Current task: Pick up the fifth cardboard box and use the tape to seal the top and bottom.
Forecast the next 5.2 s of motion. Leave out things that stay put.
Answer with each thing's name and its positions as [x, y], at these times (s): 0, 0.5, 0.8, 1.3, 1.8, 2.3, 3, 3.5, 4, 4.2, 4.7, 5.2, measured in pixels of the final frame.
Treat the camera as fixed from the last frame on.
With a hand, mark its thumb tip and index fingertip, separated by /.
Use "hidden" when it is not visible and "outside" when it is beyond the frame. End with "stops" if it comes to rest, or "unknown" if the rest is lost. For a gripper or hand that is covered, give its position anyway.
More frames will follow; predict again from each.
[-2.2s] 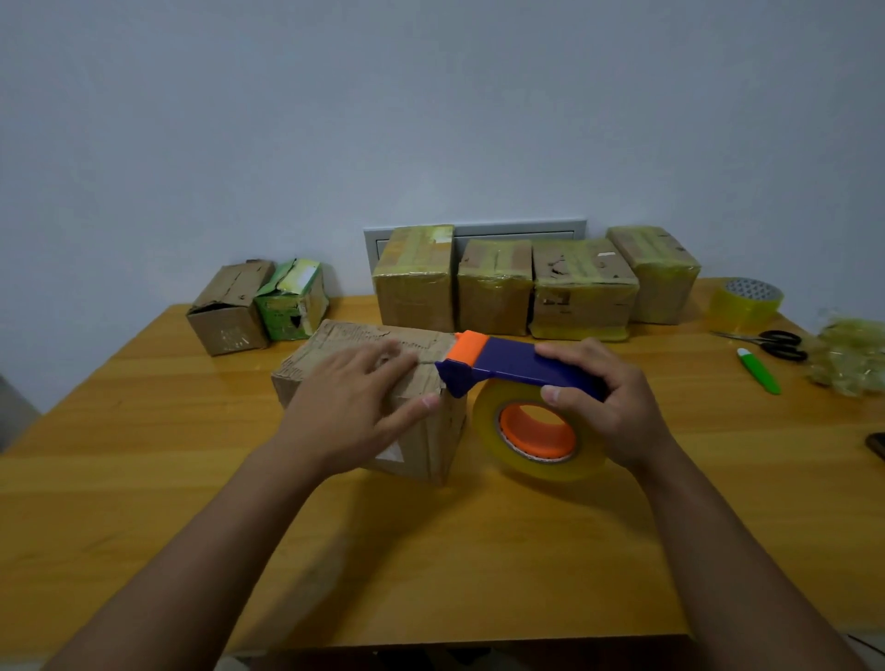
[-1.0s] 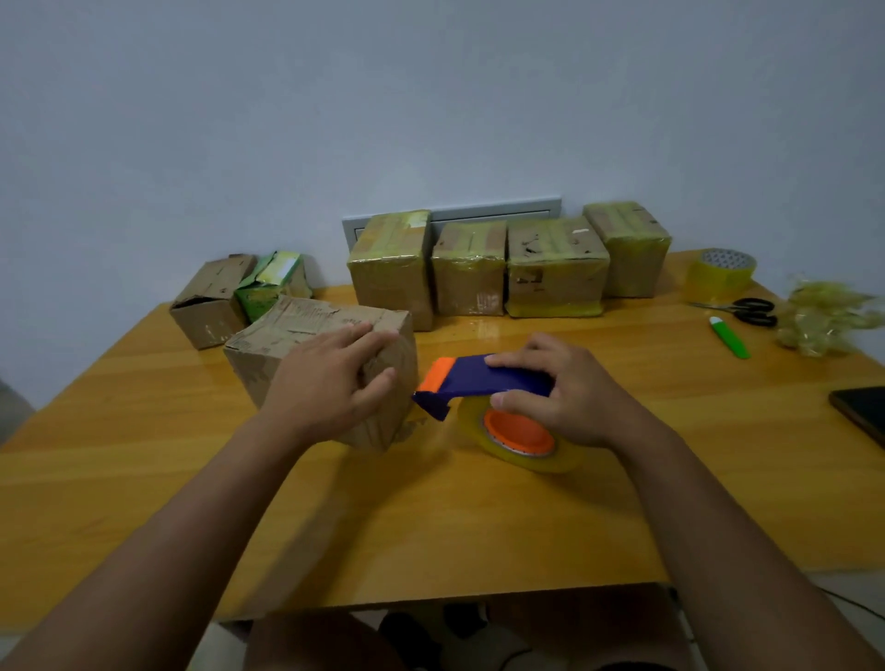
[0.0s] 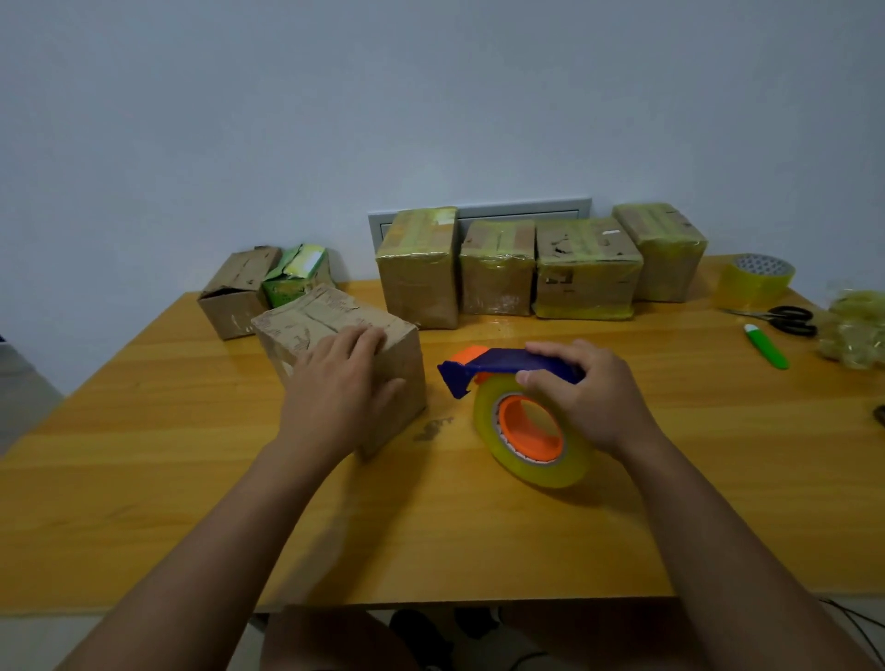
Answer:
blue and orange tape dispenser with tape roll: [523, 408] [496, 379] [494, 378] [496, 378] [500, 380] [491, 348] [441, 351] [442, 355] [453, 357] [460, 359] [457, 355] [491, 342]
left hand: [395, 382]/[378, 333] [386, 397]/[376, 341] [395, 383]/[368, 351] [373, 391]/[358, 331] [365, 395]/[355, 337] [365, 387]/[349, 346] [345, 298]/[380, 315] [353, 323]/[366, 346] [355, 320]/[370, 340] [361, 333]/[370, 345] [341, 315]/[349, 326] [274, 321]/[282, 332]
right hand: [522, 374]/[526, 341] [493, 362]/[516, 323] [493, 362]/[514, 324] [494, 363]/[516, 326] [503, 371]/[522, 328] [517, 335]/[509, 296] [483, 329]/[457, 288] [484, 335]/[455, 292] [486, 339]/[462, 297] [493, 344]/[471, 300] [483, 354]/[464, 303] [505, 320]/[477, 287]

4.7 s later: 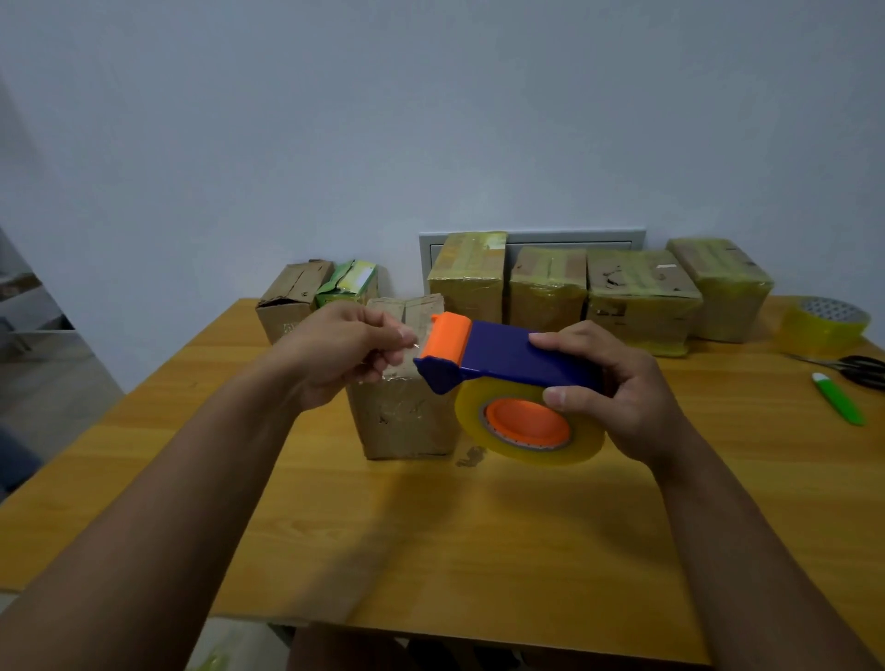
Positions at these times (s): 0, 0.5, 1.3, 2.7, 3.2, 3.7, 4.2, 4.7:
brown cardboard box: [401, 380] [401, 380] [401, 380] [391, 371] [384, 371] [384, 369] [383, 367] [371, 369]
blue and orange tape dispenser with tape roll: [520, 389] [554, 378] [539, 391] [524, 427] [519, 422] [516, 412] [498, 396] [504, 396]
left hand: [404, 338]/[410, 349] [337, 338]/[343, 349] [345, 365]/[347, 392] [412, 405]/[405, 368] [395, 390]/[405, 360] [427, 382]/[404, 372] [413, 380]/[401, 380] [423, 388]/[403, 366]
right hand: [549, 391]/[529, 336] [571, 356]/[541, 320] [551, 369]/[524, 341] [536, 419]/[517, 379] [485, 384]/[475, 370] [510, 383]/[518, 352] [496, 380]/[513, 344] [513, 389]/[527, 350]

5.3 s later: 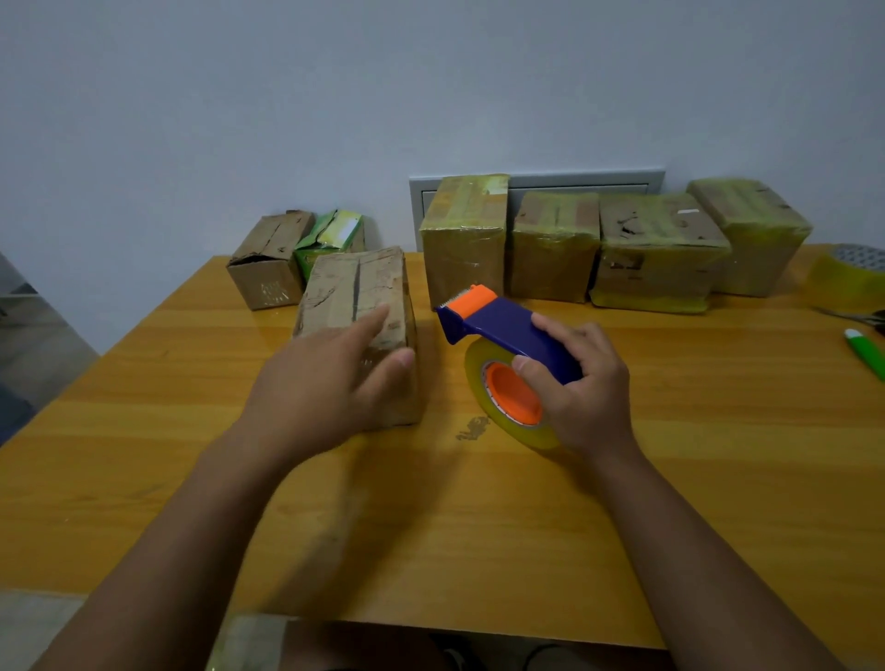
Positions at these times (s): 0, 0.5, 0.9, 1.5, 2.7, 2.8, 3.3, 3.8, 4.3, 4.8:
brown cardboard box: [358, 336] [362, 340] [357, 343] [353, 343] [377, 342] [374, 341] [375, 341] [378, 339] [366, 339] [347, 341]
left hand: [407, 350]/[392, 301] [400, 341]/[394, 330] [410, 350]/[386, 336] [377, 340]/[382, 318] [394, 347]/[392, 324] [388, 358]/[384, 323] [369, 355]/[347, 314] [380, 355]/[366, 337] [385, 356]/[380, 340] [404, 354]/[395, 342]
right hand: [522, 357]/[537, 312] [522, 358]/[537, 312] [523, 358]/[539, 312] [524, 358]/[539, 311] [525, 356]/[546, 310] [525, 356]/[546, 311] [524, 357]/[543, 312] [530, 354]/[550, 312] [531, 350]/[556, 310] [542, 346]/[565, 309]

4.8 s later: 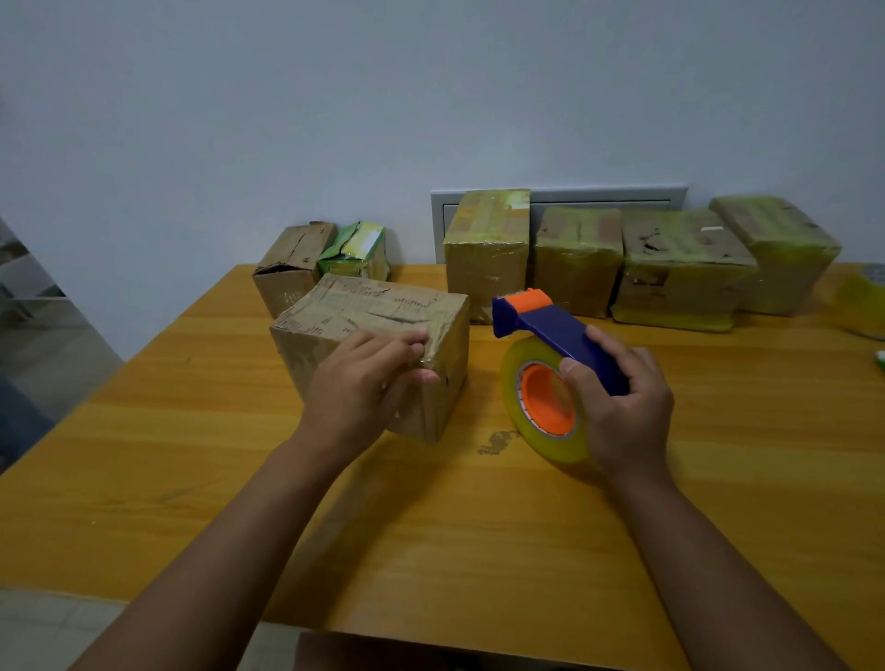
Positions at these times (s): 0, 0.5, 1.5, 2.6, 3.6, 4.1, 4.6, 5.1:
brown cardboard box: [373, 353] [369, 357] [356, 352] [432, 355] stops
blue and orange tape dispenser with tape roll: [549, 374] [551, 373] [556, 370] [587, 347] [554, 393] [582, 381] [577, 369] [557, 392]
left hand: [431, 367]/[420, 355] [474, 349]/[441, 312] [329, 345]/[348, 319] [427, 352]/[432, 326] [380, 299]/[386, 319] [360, 321]/[364, 335] [362, 332]/[362, 348] [355, 323]/[330, 343]
right hand: [569, 363]/[591, 326] [571, 362]/[590, 323] [583, 356]/[601, 323] [649, 333]/[635, 284] [589, 409]/[571, 329] [604, 363]/[575, 306] [593, 345]/[564, 299] [583, 377]/[558, 326]

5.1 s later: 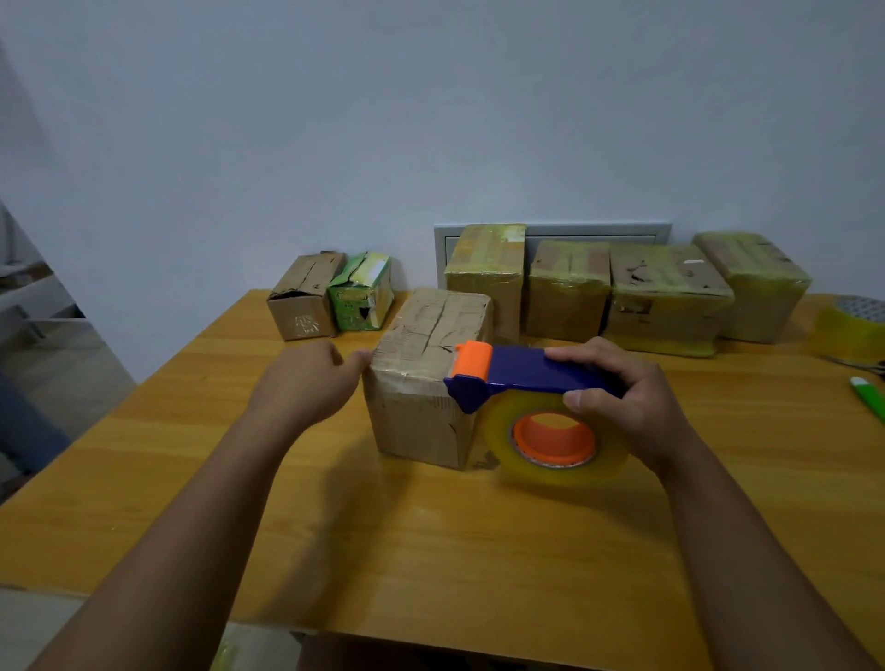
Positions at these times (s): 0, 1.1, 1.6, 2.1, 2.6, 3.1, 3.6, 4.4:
brown cardboard box: [427, 378] [423, 371] [424, 368] [422, 368] [403, 368] [400, 372] stops
blue and orange tape dispenser with tape roll: [543, 408] [553, 433] [550, 453] [560, 410] [531, 381] stops
left hand: [363, 345]/[339, 363] [444, 401]/[428, 367] [425, 403]/[434, 357] [464, 373]/[431, 375] [451, 388]/[424, 378] [442, 389]/[424, 373] [441, 363]/[434, 362] [428, 364]/[423, 362]
right hand: [566, 395]/[544, 349] [574, 429]/[554, 379] [516, 413]/[506, 394] [562, 373]/[571, 347] [526, 376]/[557, 342] stops

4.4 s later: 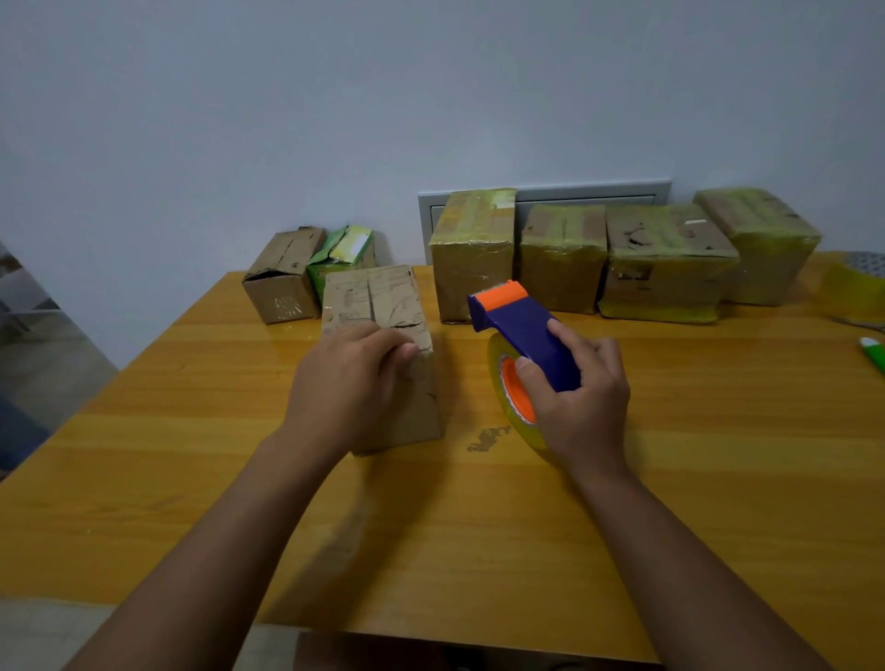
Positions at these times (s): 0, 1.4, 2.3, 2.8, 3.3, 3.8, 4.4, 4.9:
brown cardboard box: [380, 358] [387, 355] [398, 347] [396, 345] [396, 346] [394, 346] [396, 345] [404, 335]
left hand: [412, 343]/[407, 341] [402, 354]/[385, 330] [418, 349]/[384, 338] [396, 350]/[383, 330] [377, 353]/[381, 344] [375, 356]/[380, 349] [396, 379]/[383, 351] [371, 341]/[371, 321]

